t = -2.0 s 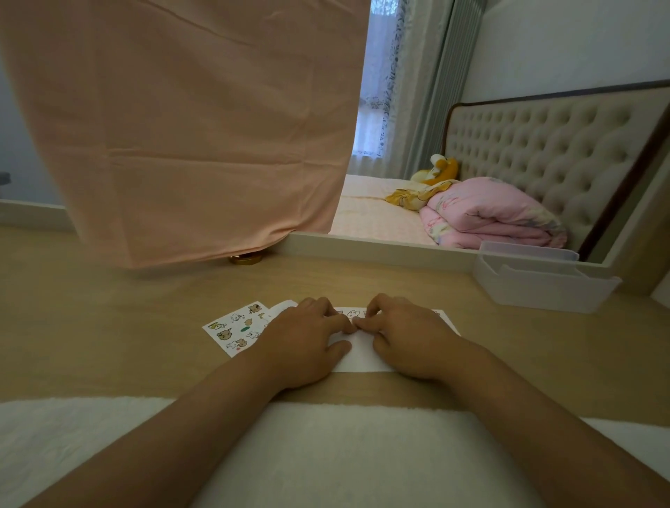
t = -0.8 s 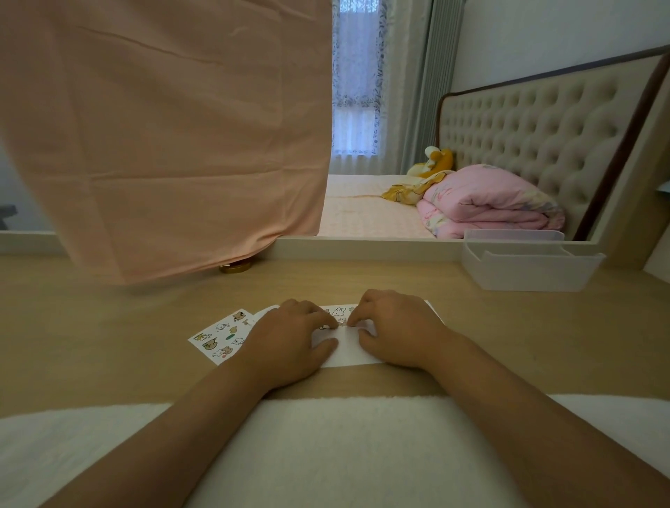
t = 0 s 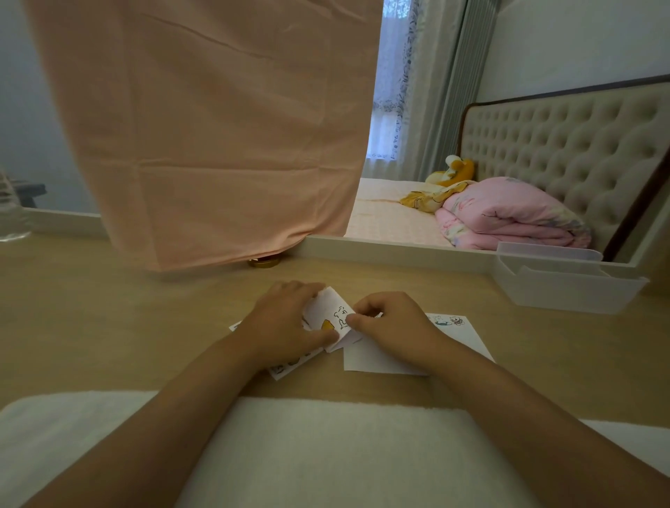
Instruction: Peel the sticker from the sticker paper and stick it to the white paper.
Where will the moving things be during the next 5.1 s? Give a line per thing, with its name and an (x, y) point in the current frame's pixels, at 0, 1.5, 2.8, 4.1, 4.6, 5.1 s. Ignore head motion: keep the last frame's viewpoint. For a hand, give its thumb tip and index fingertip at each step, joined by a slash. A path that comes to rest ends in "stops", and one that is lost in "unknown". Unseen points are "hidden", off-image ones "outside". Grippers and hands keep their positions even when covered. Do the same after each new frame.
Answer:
small white sticker backing sheet: (328, 315) (346, 318) (346, 324) (358, 315) (358, 311) (354, 317)
black-and-white cartoon sticker: (340, 316) (340, 316) (340, 316) (340, 316) (340, 316) (346, 300)
left hand: (338, 334)/(327, 281) (348, 287)/(357, 294) (350, 290)/(358, 289) (348, 292)/(357, 286) (346, 282)/(352, 281) (344, 287)/(351, 286)
right hand: (348, 313)/(347, 321) (359, 289)/(351, 285) (358, 286)/(350, 283) (359, 278)/(354, 278) (357, 282)/(354, 285) (354, 278)/(345, 283)

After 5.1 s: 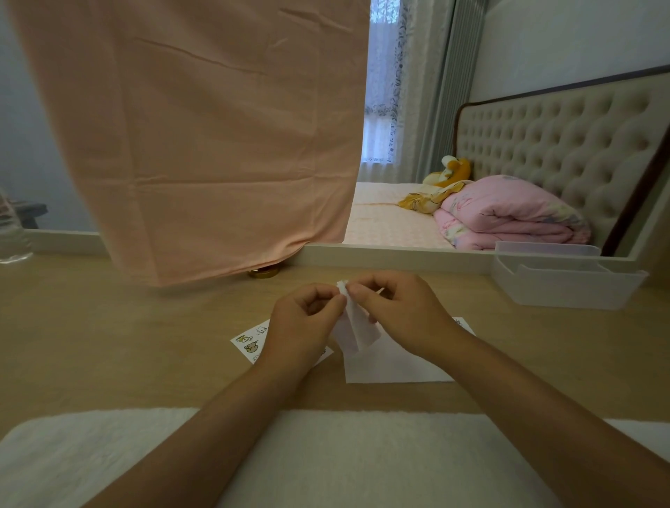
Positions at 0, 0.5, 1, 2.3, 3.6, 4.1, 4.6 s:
small white sticker backing sheet: (354, 325) (359, 321) (362, 319) (342, 313) (342, 345) (338, 345) (322, 350)
black-and-white cartoon sticker: (349, 288) (350, 291) (352, 296) (357, 297) (363, 304) (347, 300) (360, 288)
left hand: (342, 296)/(349, 294) (345, 289)/(351, 291) (342, 298)/(347, 291) (334, 304)/(354, 288) (339, 320)/(348, 305) (345, 309)/(351, 312) (331, 281)/(342, 302)
right hand: (352, 286)/(344, 291) (354, 288)/(350, 290) (358, 291)/(353, 300) (359, 296)/(351, 287) (360, 308)/(355, 294) (345, 304)/(348, 280) (358, 287)/(372, 304)

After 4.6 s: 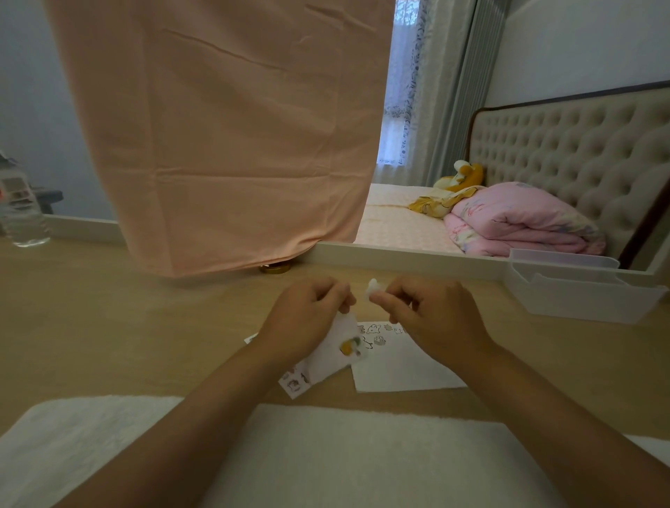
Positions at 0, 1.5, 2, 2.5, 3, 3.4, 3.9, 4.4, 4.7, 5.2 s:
small white sticker backing sheet: (334, 349) (352, 365) (352, 365) (356, 367) (325, 345) (300, 327) stops
black-and-white cartoon sticker: (375, 288) (371, 282) (382, 297) (384, 300) (404, 336) stops
left hand: (346, 280)/(355, 302) (357, 287)/(366, 277) (358, 300)/(379, 289) (366, 305)/(363, 284) (372, 318)/(385, 292) (395, 349)/(387, 321) (394, 347)/(387, 320) (395, 344)/(395, 314) (393, 344)/(401, 319) (387, 343)/(392, 315)
right hand: (374, 287)/(386, 305) (383, 282)/(371, 292) (382, 292)/(381, 296) (389, 295)/(389, 302) (404, 332)/(405, 337) (396, 329)/(404, 336) (391, 333)/(397, 338) (421, 315)/(405, 316) (411, 325)/(400, 324) (421, 352)/(395, 331)

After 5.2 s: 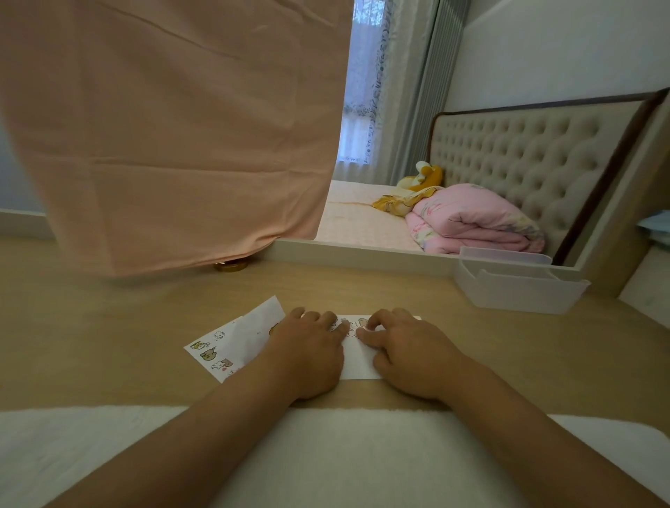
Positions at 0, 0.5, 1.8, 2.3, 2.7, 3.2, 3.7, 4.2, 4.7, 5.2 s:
small white sticker backing sheet: (252, 328) (252, 328) (252, 328) (252, 328) (248, 345) (255, 316) (268, 308) (278, 307) (291, 317) (279, 306)
left hand: (342, 339)/(348, 311) (350, 344)/(359, 317) (345, 345)/(348, 311) (350, 332)/(344, 306) (281, 300)/(269, 278) (265, 304)/(266, 298) (278, 305)/(271, 264) (284, 304)/(296, 283) (281, 302)/(295, 307) (278, 285)/(287, 296)
right hand: (375, 347)/(351, 327) (376, 341)/(351, 324) (372, 332)/(379, 304) (363, 322)/(366, 296) (296, 311)/(290, 288) (281, 301)/(278, 313) (298, 286)/(290, 290) (299, 275)/(293, 272) (295, 278)/(292, 270) (289, 289)/(280, 273)

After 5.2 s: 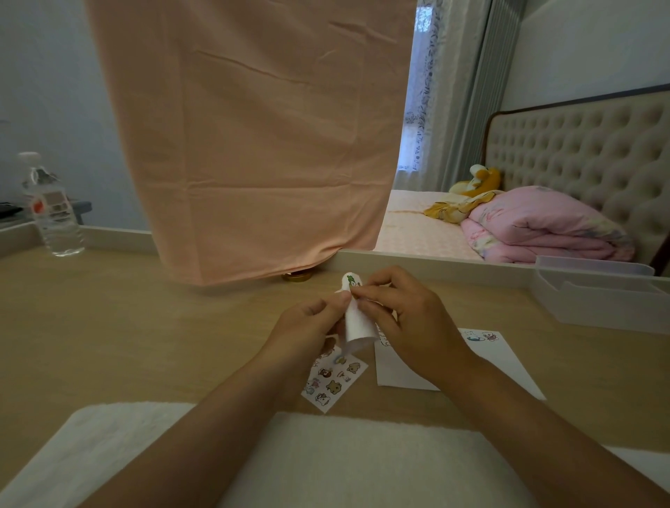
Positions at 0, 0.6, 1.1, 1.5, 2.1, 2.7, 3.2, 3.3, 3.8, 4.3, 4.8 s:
left hand: (354, 297)/(361, 307) (347, 302)/(361, 302) (351, 305)/(363, 306) (359, 313)/(366, 304) (351, 316)/(363, 302) (350, 297)/(360, 295) (357, 302)/(364, 300) (357, 304)/(364, 300) (357, 289)/(359, 291) (358, 300)/(363, 298) (349, 298)/(358, 303)
right hand: (363, 300)/(354, 284) (357, 302)/(353, 285) (362, 298)/(355, 293) (369, 294)/(366, 294) (361, 297)/(358, 293) (366, 290)/(362, 289) (362, 291)/(359, 291) (362, 290)/(360, 291) (365, 289)/(368, 291) (366, 288)/(371, 293) (363, 295)/(352, 290)

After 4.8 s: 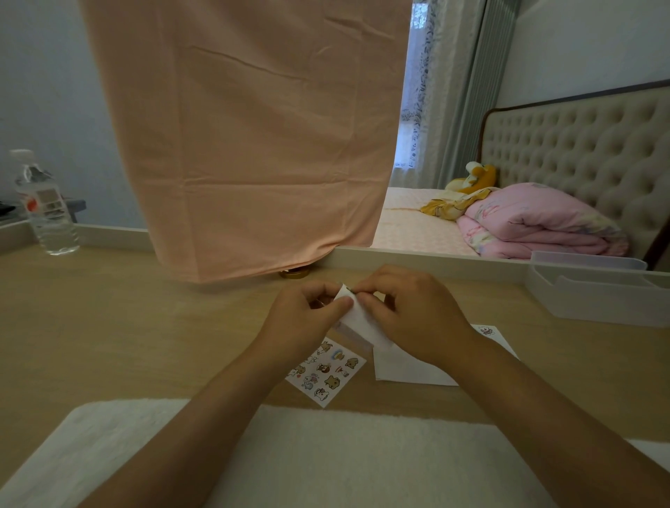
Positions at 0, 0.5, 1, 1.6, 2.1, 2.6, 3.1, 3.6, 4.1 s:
small white sticker backing sheet: (359, 319) (359, 316) (362, 305) (356, 311) (354, 307) (324, 311) stops
orange carrot sticker: (355, 284) (353, 287) (361, 278) (368, 281) (376, 273) (358, 282) (348, 296) (366, 304) (431, 297)
left hand: (347, 293)/(356, 298) (350, 298)/(360, 300) (346, 292)/(362, 274) (336, 293)/(359, 280) (333, 291)/(345, 277) (340, 284)/(353, 300) (339, 296)/(347, 312) (358, 300)/(361, 309) (412, 292)/(424, 298)
right hand: (360, 290)/(350, 286) (358, 286)/(356, 289) (368, 273)/(362, 280) (373, 270)/(366, 283) (386, 263)/(377, 276) (366, 285)/(361, 270) (353, 306)/(351, 274) (372, 300)/(370, 300) (437, 297)/(437, 300)

